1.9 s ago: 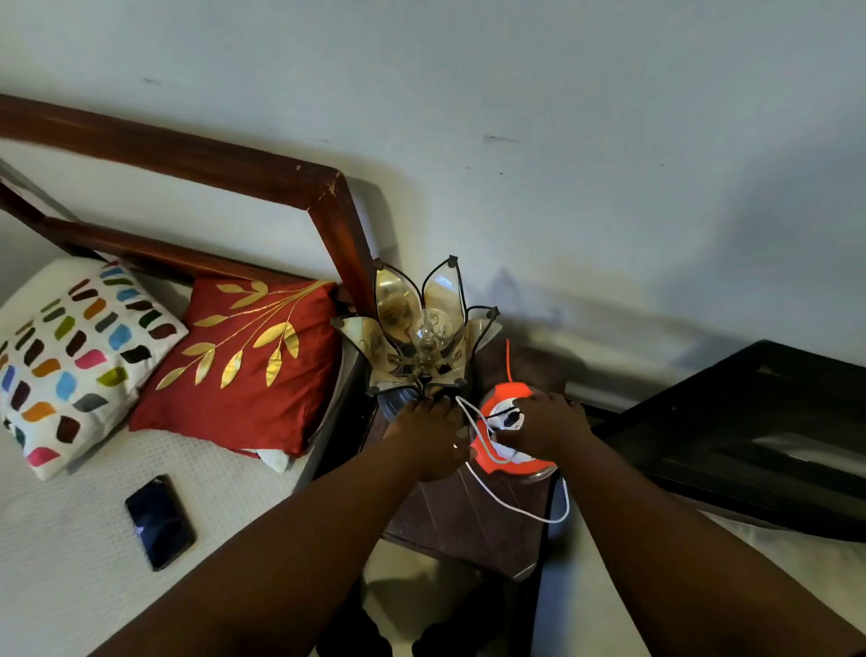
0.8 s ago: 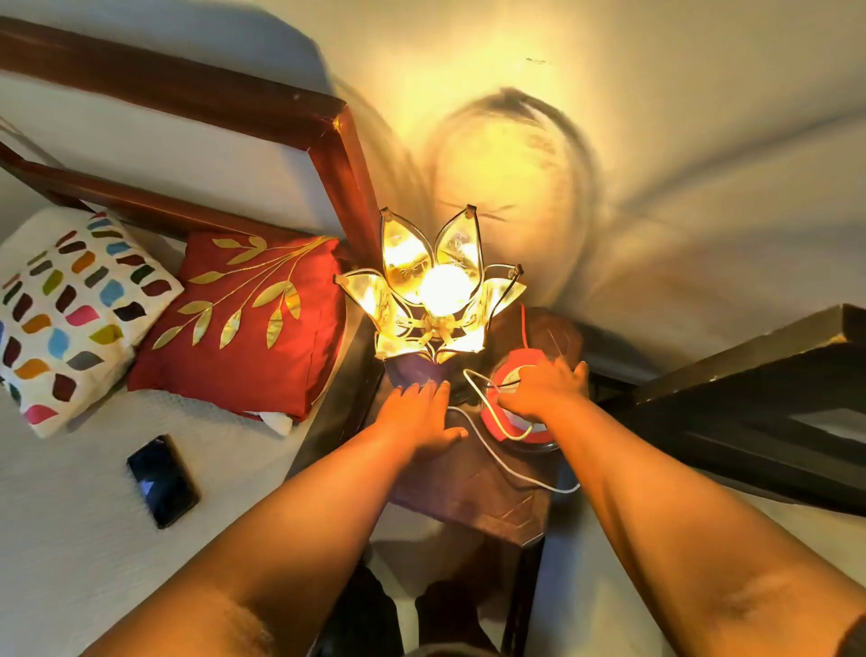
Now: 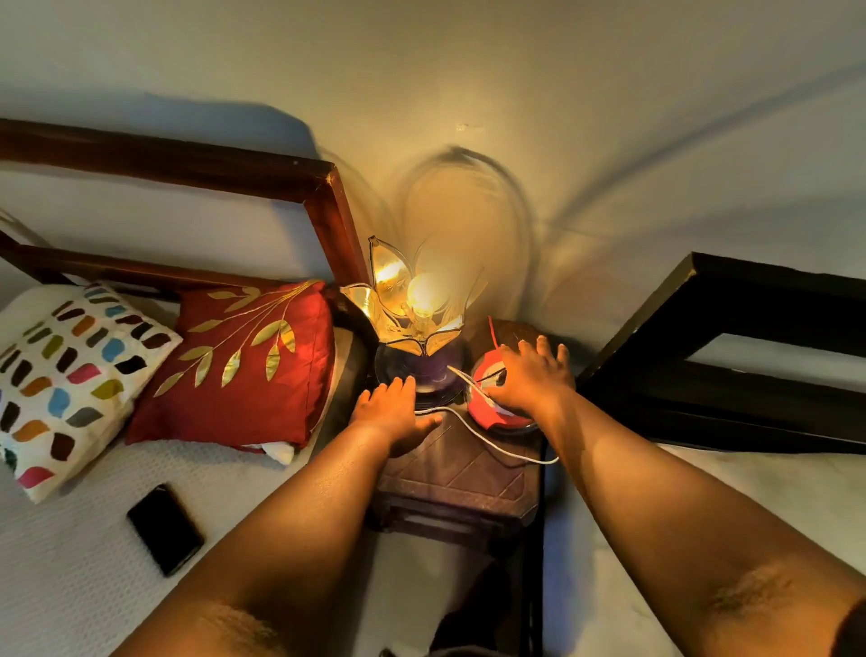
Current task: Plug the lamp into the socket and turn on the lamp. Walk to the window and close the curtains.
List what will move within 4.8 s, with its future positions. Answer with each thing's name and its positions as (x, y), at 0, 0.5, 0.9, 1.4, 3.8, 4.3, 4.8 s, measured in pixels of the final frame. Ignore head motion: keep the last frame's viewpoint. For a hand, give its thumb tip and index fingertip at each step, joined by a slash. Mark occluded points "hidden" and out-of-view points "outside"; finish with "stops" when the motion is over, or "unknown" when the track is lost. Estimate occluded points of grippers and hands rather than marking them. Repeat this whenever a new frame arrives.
left hand: (440, 413)/(408, 370) (350, 404)/(311, 352) (451, 201)/(369, 66) outside unknown
right hand: (483, 383)/(505, 344) (442, 390)/(481, 322) (599, 215)/(707, 83) outside unknown

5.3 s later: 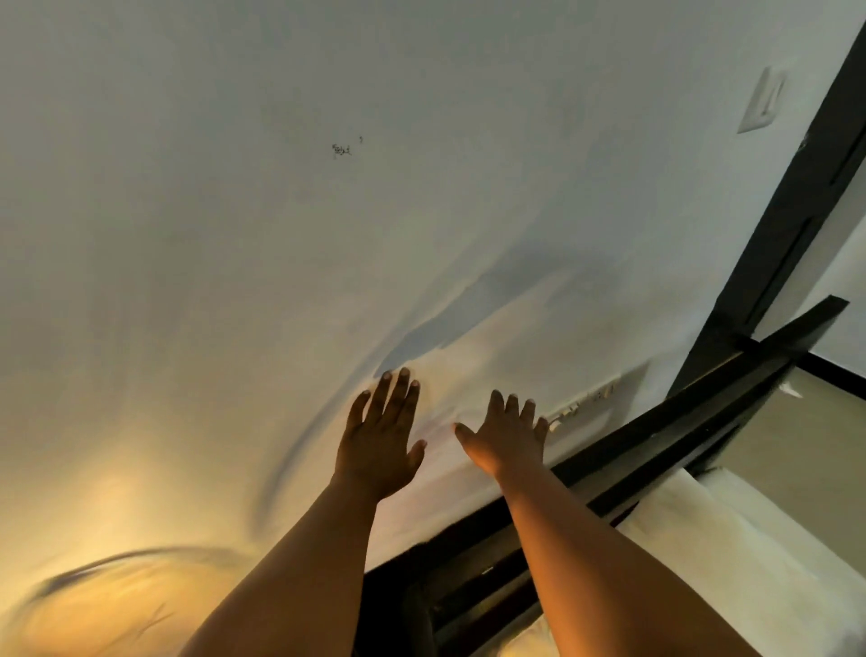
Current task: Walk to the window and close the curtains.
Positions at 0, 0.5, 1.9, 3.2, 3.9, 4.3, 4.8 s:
left hand: (423, 440)/(409, 380) (342, 492)/(284, 431) unknown
right hand: (458, 420)/(499, 386) (377, 475)/(419, 408) unknown

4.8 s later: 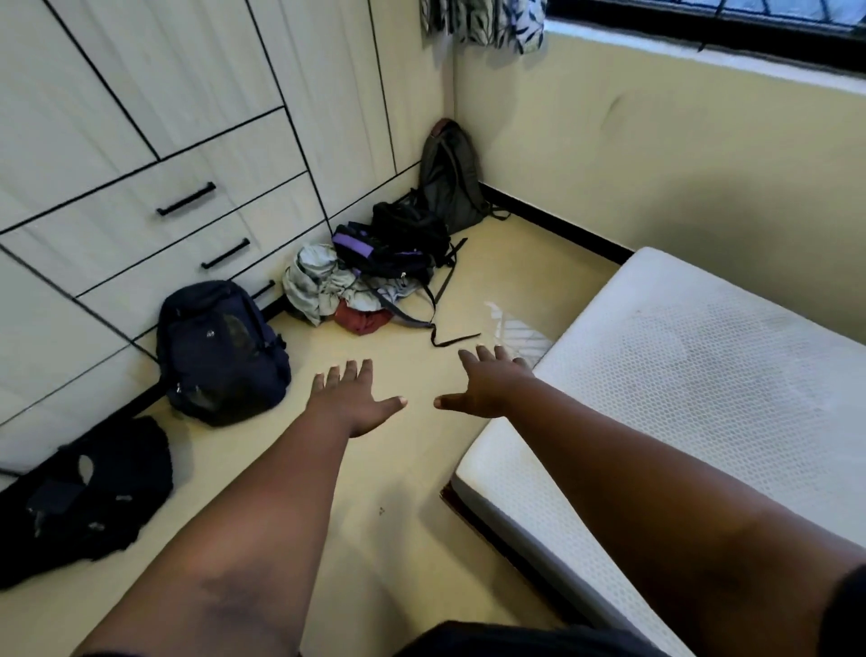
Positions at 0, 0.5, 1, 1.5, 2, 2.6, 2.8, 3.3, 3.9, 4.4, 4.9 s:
leaf-patterned curtain panel: (514, 23) (514, 23) (514, 23) (514, 23) (514, 23) (514, 23) (514, 23) (514, 23) outside outside outside
left hand: (404, 396)/(366, 355) (433, 295)/(419, 255) (469, 225)/(464, 198) (464, 150)/(467, 130) (518, 83)/(518, 60) outside outside outside outside outside outside
right hand: (436, 401)/(463, 347) (445, 301)/(479, 271) (485, 236)/(523, 212) (479, 172)/(525, 163) (517, 102)/(549, 74) outside outside outside outside outside outside

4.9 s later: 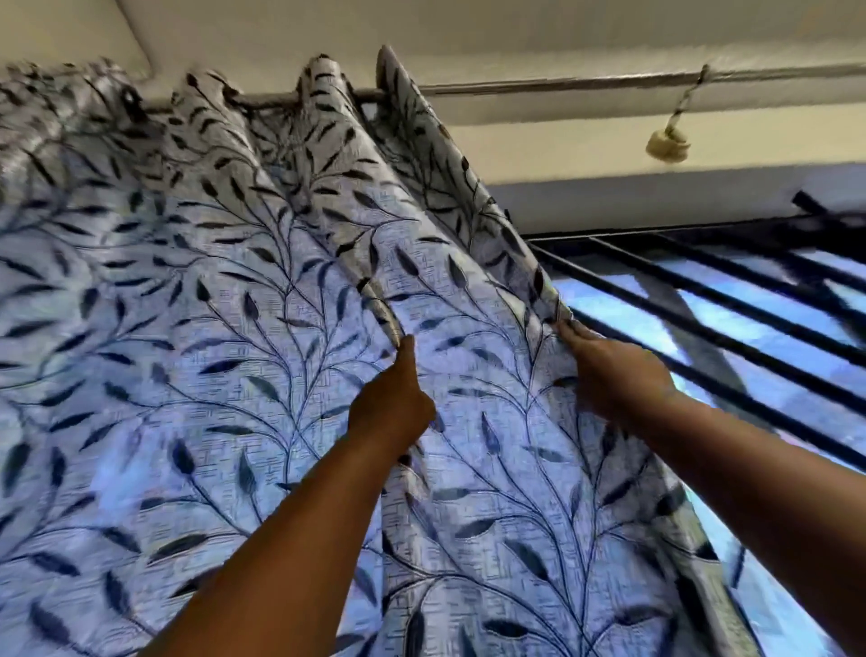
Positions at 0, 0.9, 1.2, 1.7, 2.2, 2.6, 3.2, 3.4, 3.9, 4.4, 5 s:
leaf-patterned curtain panel: (338, 393) (658, 363) (686, 372) (732, 367) (646, 377) (600, 393) (600, 393) (670, 361) (718, 362) (733, 383) (587, 387)
left hand: (425, 393)/(415, 324) (714, 350)/(698, 300) (821, 356)/(805, 305) outside (820, 397)/(815, 374) (788, 332)/(744, 291) (488, 339)/(391, 265) (439, 334)/(339, 272) (492, 314)/(468, 315) (602, 314)/(583, 313) (392, 294)/(335, 269)
right hand: (599, 374)/(563, 311) outside/(824, 293) outside outside outside (785, 279)/(801, 264) (555, 353)/(619, 307) (635, 338)/(626, 323) (742, 304)/(736, 309) (739, 314)/(722, 317) (495, 322)/(574, 258)

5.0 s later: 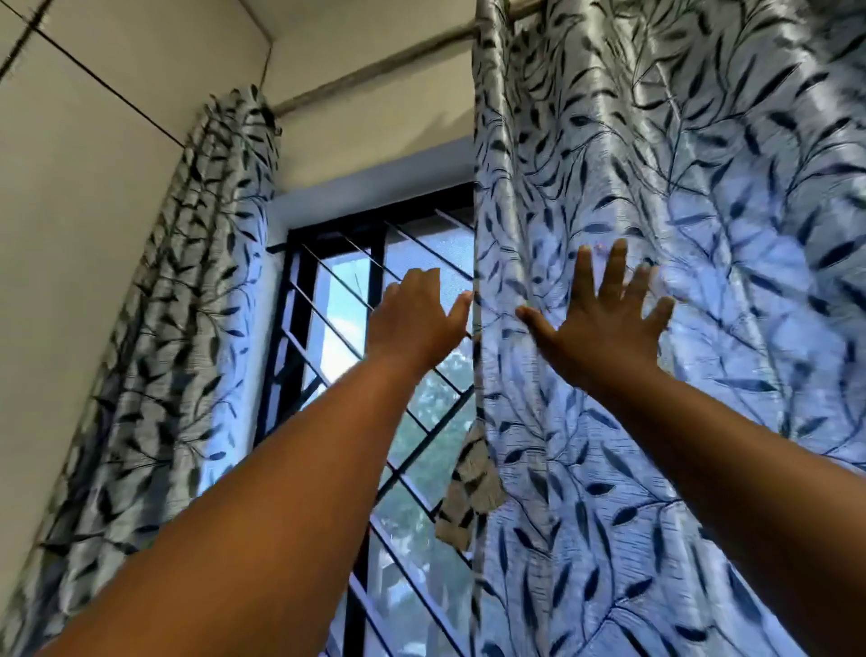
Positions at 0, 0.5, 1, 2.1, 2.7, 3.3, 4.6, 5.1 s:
leaf-patterned curtain panel: (169, 366) (169, 366) (169, 366) (186, 372) (325, 352) (313, 350) stops
left hand: (458, 291)/(426, 271) (253, 307)/(231, 287) (158, 372)/(139, 340) (285, 351)/(292, 350) (511, 318)/(505, 333) (425, 295)/(387, 257) (521, 306)/(475, 270) (586, 352)/(501, 321)
right hand: (517, 306)/(584, 246) (315, 312)/(368, 262) (152, 386)/(192, 331) (372, 344)/(376, 333) (575, 325)/(576, 316) (497, 309)/(537, 247) (584, 317)/(621, 273) (604, 448)/(679, 382)

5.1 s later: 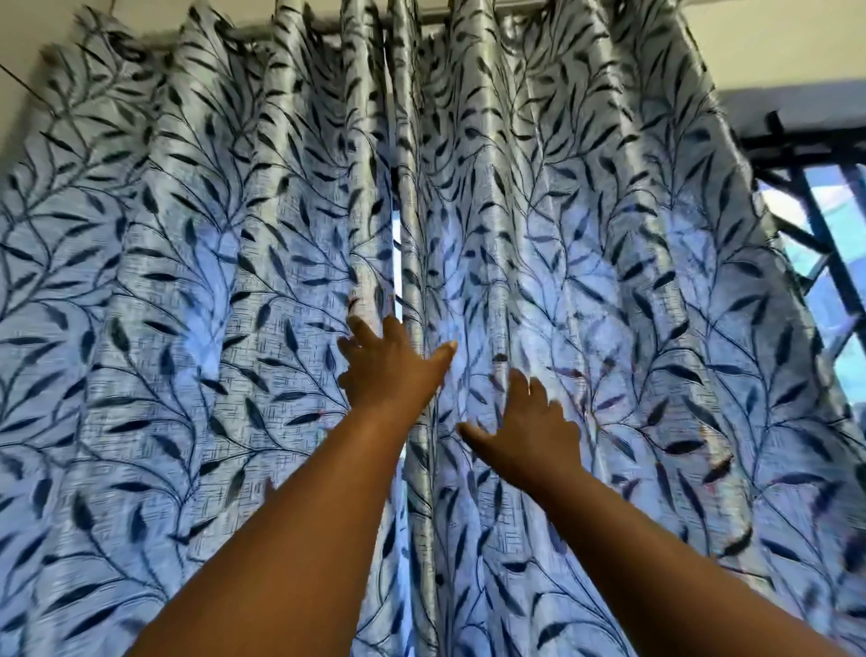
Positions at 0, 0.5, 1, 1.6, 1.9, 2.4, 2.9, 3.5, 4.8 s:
leaf-patterned curtain panel: (602, 339) (602, 339) (510, 293) (418, 280) (430, 290) (565, 378) stops
leaf-patterned curtain panel: (216, 345) (188, 315) (186, 309) (178, 305) (194, 307) (267, 326) (267, 326) hidden hidden
left hand: (452, 343)/(384, 312) (373, 307)/(352, 289) (348, 298)/(323, 250) (266, 280)/(245, 253) (295, 298)/(277, 270) (406, 285)/(362, 224) (594, 286)/(569, 230) (701, 342)/(672, 282) outside
right hand: (460, 422)/(519, 369) (383, 290)/(386, 239) (369, 269)/(363, 270) (258, 253)/(253, 254) (280, 267)/(278, 237) (454, 281)/(458, 256) (596, 322)/(591, 299) (626, 431)/(618, 406) outside

